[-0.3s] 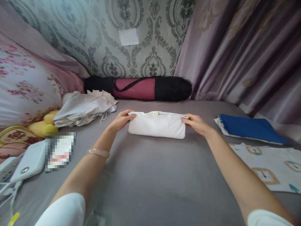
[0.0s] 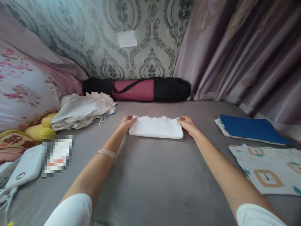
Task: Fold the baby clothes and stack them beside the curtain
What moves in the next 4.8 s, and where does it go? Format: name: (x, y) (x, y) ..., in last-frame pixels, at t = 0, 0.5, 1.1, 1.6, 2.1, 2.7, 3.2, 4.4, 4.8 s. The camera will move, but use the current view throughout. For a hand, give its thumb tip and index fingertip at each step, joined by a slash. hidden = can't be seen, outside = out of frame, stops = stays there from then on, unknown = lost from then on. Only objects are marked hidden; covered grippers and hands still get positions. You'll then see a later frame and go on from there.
left hand: (139, 118)/(136, 118) (135, 117)/(134, 115) (152, 123)/(153, 119) (152, 125)/(147, 117) (140, 123)/(140, 118) (132, 127)/(134, 121) (134, 128)/(135, 123) (135, 127)/(132, 128) (136, 126)/(135, 128)
right hand: (177, 120)/(178, 117) (177, 119)/(179, 114) (158, 123)/(155, 118) (160, 126)/(162, 119) (171, 124)/(173, 118) (165, 124)/(168, 118) (150, 125)/(152, 119) (179, 124)/(180, 129) (173, 127)/(174, 130)

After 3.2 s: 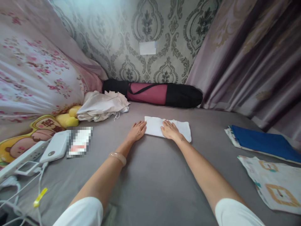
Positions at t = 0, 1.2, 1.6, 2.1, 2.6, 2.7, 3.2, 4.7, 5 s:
white baby shirt with bear print: (167, 129) (166, 129) (166, 128) (168, 151) (167, 162) (167, 161) (166, 160) stops
left hand: (146, 127)/(147, 123) (146, 126)/(143, 127) (148, 126)/(146, 127) (143, 148)/(140, 145) (158, 157)/(158, 148) (162, 158)/(162, 147) (162, 157)/(160, 146) unknown
right hand: (161, 126)/(163, 121) (189, 129)/(189, 134) (183, 131)/(183, 134) (189, 154)/(196, 161) (177, 161)/(174, 149) (166, 160)/(164, 148) stops

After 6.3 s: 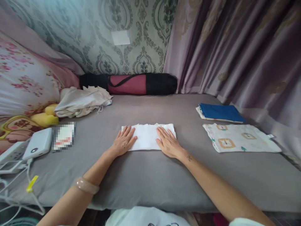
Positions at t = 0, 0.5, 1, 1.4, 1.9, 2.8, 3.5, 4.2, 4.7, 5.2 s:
white baby shirt with bear print: (148, 137) (149, 136) (148, 135) (160, 135) (161, 133) (143, 133) stops
left hand: (136, 136)/(134, 128) (123, 137)/(124, 129) (148, 135)/(148, 129) (159, 133)/(158, 127) (162, 132)/(160, 124) (131, 130)/(134, 133) (131, 138)/(132, 130) (124, 137)/(125, 132) stops
right hand: (157, 140)/(156, 129) (177, 133)/(176, 133) (167, 131)/(172, 136) (181, 134)/(183, 137) (177, 129)/(174, 126) (135, 135)/(135, 128) (140, 134)/(143, 125) (130, 137)/(131, 127) (127, 143)/(128, 132) (130, 148)/(132, 143)

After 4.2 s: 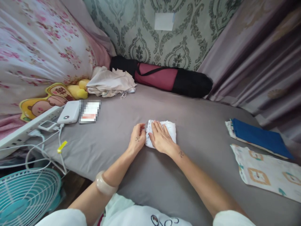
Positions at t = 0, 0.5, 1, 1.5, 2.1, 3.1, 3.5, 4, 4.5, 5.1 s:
white baby shirt with bear print: (161, 134) (162, 135) (163, 135) (167, 130) (171, 135) (171, 134) (173, 135) (172, 135) (175, 136) (196, 143)
left hand: (143, 131)/(145, 126) (141, 131)/(144, 126) (142, 131)/(145, 127) (144, 131)/(146, 127) (151, 133)/(153, 129) (159, 140)/(160, 131) (157, 139)/(161, 133) (160, 142)/(163, 135) (161, 143)/(161, 134) (161, 145)/(159, 137)
right hand: (150, 134)/(152, 123) (146, 139)/(148, 127) (148, 146)/(151, 140) (161, 134)/(157, 134) (183, 141)/(182, 132) (166, 128)/(168, 119) (163, 133)/(163, 124) (179, 134)/(181, 137) (179, 131)/(177, 132) (194, 138)/(193, 137)

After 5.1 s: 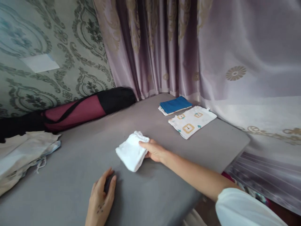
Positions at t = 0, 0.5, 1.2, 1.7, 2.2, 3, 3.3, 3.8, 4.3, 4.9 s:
white baby shirt with bear print: (133, 151) (194, 117) (195, 117) (196, 117) (200, 117) (201, 120) stops
right hand: (138, 143)/(138, 142) (204, 112)/(201, 110) (203, 115)/(204, 113) (207, 114)/(206, 109) (191, 115)/(190, 114) (155, 135)/(149, 128) (131, 155)/(128, 146) unknown

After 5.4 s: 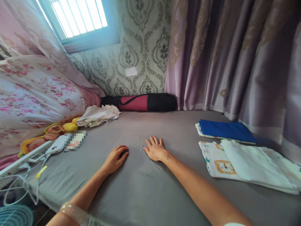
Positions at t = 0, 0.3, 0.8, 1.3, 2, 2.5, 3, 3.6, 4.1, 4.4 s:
left hand: (128, 153)/(130, 150) (128, 153)/(130, 150) (128, 153)/(129, 150) (127, 152)/(130, 150) (126, 153)/(127, 151) (126, 153)/(126, 152) (117, 148)/(120, 149) (113, 146)/(117, 145) (112, 148)/(119, 146) (110, 143)/(116, 143)

